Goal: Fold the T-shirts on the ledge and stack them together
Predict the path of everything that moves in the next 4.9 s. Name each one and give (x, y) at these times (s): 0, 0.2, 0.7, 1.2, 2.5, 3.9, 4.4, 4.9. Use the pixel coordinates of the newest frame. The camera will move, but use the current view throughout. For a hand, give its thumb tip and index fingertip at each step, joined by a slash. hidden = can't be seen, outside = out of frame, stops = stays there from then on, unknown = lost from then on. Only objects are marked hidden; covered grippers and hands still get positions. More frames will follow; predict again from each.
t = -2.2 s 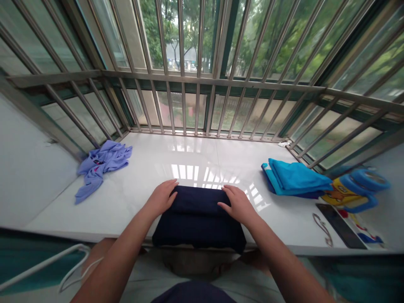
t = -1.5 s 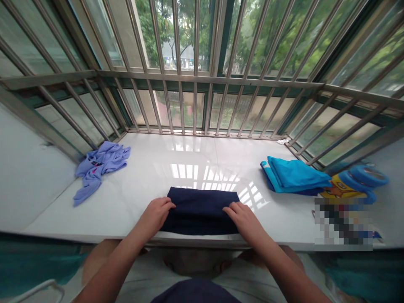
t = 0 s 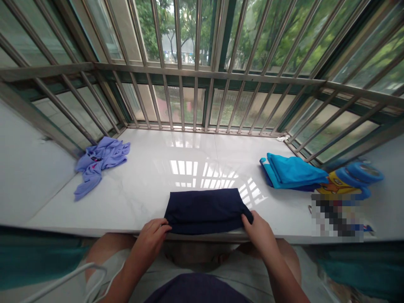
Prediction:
navy T-shirt: (205, 211) (205, 213) (201, 204) (203, 207) (205, 208) (202, 211) (251, 187) (293, 167)
left hand: (162, 232)/(170, 230) (162, 236)/(173, 232) (167, 211)/(165, 204) (168, 208)/(163, 215) (166, 222)/(163, 216) (168, 203)/(169, 210) (171, 206)/(169, 215) (171, 205)/(169, 216)
right hand: (244, 214)/(247, 219) (242, 215)/(243, 208) (236, 212)/(227, 203) (242, 206)/(233, 204) (240, 200)/(243, 205) (190, 229)/(182, 224) unknown

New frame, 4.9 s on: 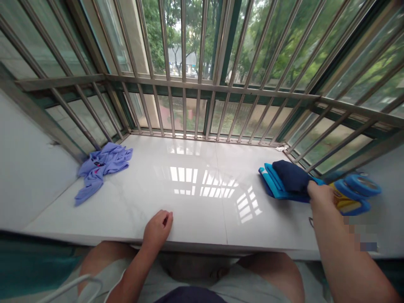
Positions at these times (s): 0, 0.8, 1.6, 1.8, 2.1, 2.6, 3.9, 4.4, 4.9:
purple printed T-shirt: (103, 166) (101, 163) (208, 226) (191, 229) (182, 215) (177, 216) (184, 230) (191, 226) (194, 222)
left hand: (170, 213)/(168, 223) (103, 179)/(89, 177) (185, 244)/(193, 248) (146, 214)/(153, 214) (143, 183)/(144, 180) (144, 217)/(137, 212) (163, 202)/(165, 202) (141, 207)/(146, 204) (127, 174)/(128, 173)
right hand: (310, 176)/(319, 175) (266, 200)/(272, 188) (226, 227)/(218, 210) (226, 225)/(224, 211) (220, 233)/(217, 230) (196, 212)/(195, 197) (203, 209)/(207, 194) (232, 184)/(227, 188) (248, 178)/(244, 181)

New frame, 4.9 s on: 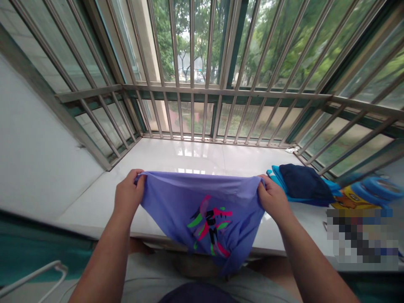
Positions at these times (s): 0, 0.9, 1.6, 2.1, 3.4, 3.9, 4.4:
purple printed T-shirt: (205, 217) (214, 204) (209, 213) (207, 216) stops
right hand: (256, 179)/(252, 182) (173, 222)/(162, 217) (226, 231)/(225, 215) (198, 209)/(195, 197) (188, 197)/(190, 185) stops

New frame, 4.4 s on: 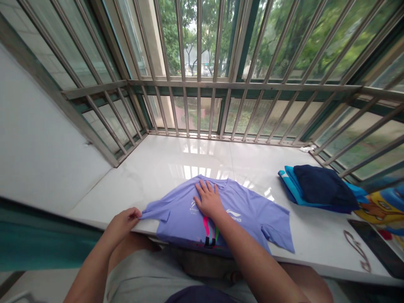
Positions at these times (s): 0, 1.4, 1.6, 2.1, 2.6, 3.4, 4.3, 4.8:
purple printed T-shirt: (211, 215) (213, 210) (212, 208) (212, 207) (210, 206) (210, 208) (206, 205) (207, 205)
left hand: (142, 217)/(140, 218) (198, 179)/(197, 170) (198, 177)/(196, 168) (190, 166)/(188, 164) (188, 165)/(186, 166) (219, 172)/(218, 164) (226, 173)/(224, 164) (229, 172)/(229, 168)
right hand: (193, 197)/(196, 184) (249, 178)/(255, 172) (250, 175)/(254, 170) (259, 181)/(263, 181) (243, 173)/(246, 174) (264, 189)/(269, 193) (237, 217)/(234, 211) (260, 202)/(260, 205)

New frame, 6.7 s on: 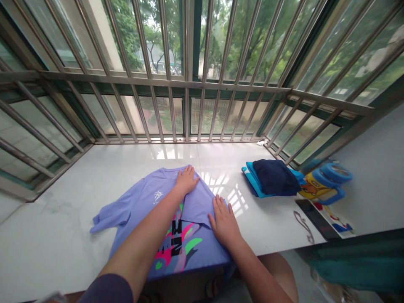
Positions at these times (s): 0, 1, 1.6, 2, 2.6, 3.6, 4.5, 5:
left hand: (199, 178)/(197, 168) (109, 204)/(107, 206) (133, 223)/(135, 214) (124, 223)/(126, 218) (115, 225)/(123, 224) (121, 233)/(131, 214) (111, 221)/(122, 219) (148, 224)/(152, 210)
right hand: (211, 215)/(213, 199) (213, 213)/(218, 198) (167, 222)/(167, 204) (164, 203)/(170, 198) (170, 209)/(173, 210) (163, 171)/(160, 173) (159, 238)/(144, 235) (162, 235)/(159, 220)

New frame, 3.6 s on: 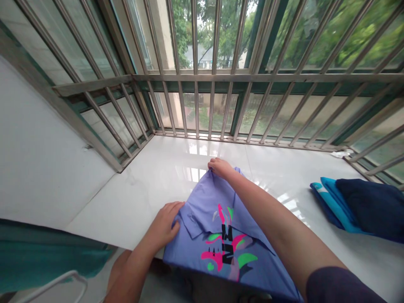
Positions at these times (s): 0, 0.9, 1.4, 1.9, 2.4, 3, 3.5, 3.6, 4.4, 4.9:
purple printed T-shirt: (221, 229) (228, 227) (228, 227) (224, 224) (228, 231) (226, 233) (226, 228) (226, 227) (230, 242) (227, 242)
left hand: (178, 219)/(187, 204) (170, 204)/(177, 205) (200, 217)/(203, 205) (211, 167)/(207, 169) (206, 182)/(209, 180) (211, 205)/(209, 191) (214, 191)/(212, 179) (212, 185)/(212, 176) (187, 220)/(190, 220) (206, 232)/(207, 213)
right hand: (213, 169)/(209, 170) (211, 235)/(198, 228) (215, 234)/(211, 217) (240, 170)/(242, 169) (252, 187)/(251, 186) (238, 212)/(238, 195) (239, 197)/(243, 184) (243, 192)/(245, 181) (276, 245)/(267, 238) (248, 243)/(246, 221)

